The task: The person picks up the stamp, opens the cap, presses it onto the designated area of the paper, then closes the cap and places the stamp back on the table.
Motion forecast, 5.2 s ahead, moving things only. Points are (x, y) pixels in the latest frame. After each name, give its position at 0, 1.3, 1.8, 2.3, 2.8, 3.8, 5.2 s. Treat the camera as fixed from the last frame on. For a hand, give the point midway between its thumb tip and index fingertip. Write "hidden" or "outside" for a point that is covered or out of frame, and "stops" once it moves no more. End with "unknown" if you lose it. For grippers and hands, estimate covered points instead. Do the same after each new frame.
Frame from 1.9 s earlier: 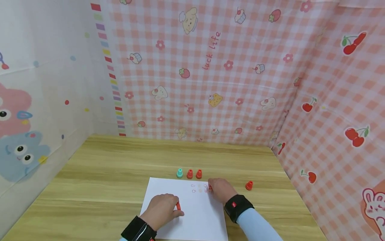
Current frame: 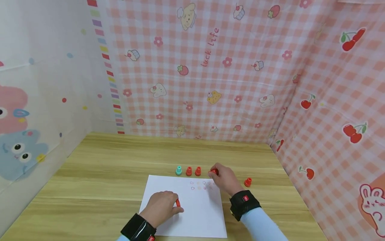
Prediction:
red stamp: (214, 172) (188, 195) (184, 197) (184, 197) (183, 196) (195, 183) (209, 172)
red stamp cap: (178, 202) (179, 198) (180, 199) (179, 199) (178, 198) (191, 185) (208, 177)
left hand: (179, 206) (180, 200) (181, 201) (182, 201) (180, 198) (170, 208) (170, 209)
right hand: (208, 171) (184, 192) (181, 194) (181, 194) (179, 192) (191, 181) (206, 169)

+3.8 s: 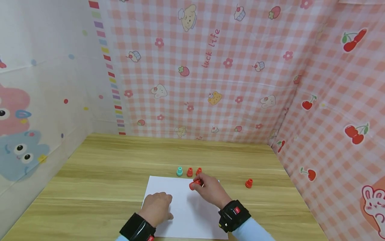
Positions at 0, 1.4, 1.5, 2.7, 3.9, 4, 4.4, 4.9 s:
red stamp: (196, 183) (210, 173) stops
red stamp cap: (192, 186) (209, 178) stops
right hand: (191, 181) (207, 170) (207, 170) (204, 169) (226, 168) (228, 168) (238, 170) (245, 174)

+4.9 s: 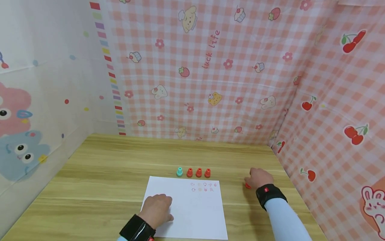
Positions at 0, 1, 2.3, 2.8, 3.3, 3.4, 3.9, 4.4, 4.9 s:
red stamp: (247, 184) (248, 182) (221, 178) (206, 186) (193, 193) (191, 195) (183, 200) stops
red stamp cap: (247, 187) (247, 185) (219, 181) (202, 188) (189, 195) (187, 197) (179, 202) stops
left hand: (171, 210) (171, 211) (173, 210) (175, 207) (177, 203) (178, 202) (180, 202) (180, 204) (178, 205)
right hand: (245, 174) (245, 181) (217, 177) (202, 184) (189, 190) (187, 192) (180, 196) stops

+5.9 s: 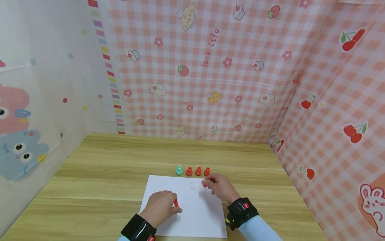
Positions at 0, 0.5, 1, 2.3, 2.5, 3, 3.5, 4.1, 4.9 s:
red stamp: (206, 182) (216, 181) (218, 183) stops
right hand: (203, 179) (212, 179) (214, 182) stops

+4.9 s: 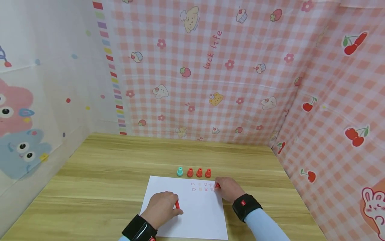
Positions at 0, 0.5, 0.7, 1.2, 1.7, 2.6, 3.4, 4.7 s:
red stamp: (217, 186) (219, 175) (217, 173) (207, 177) (193, 191) (185, 198) (184, 196) (177, 168)
left hand: (179, 207) (179, 207) (179, 205) (180, 204) (180, 202) (181, 202) (181, 199) (157, 197)
right hand: (213, 184) (213, 173) (211, 170) (203, 175) (189, 188) (182, 196) (180, 194) (175, 168)

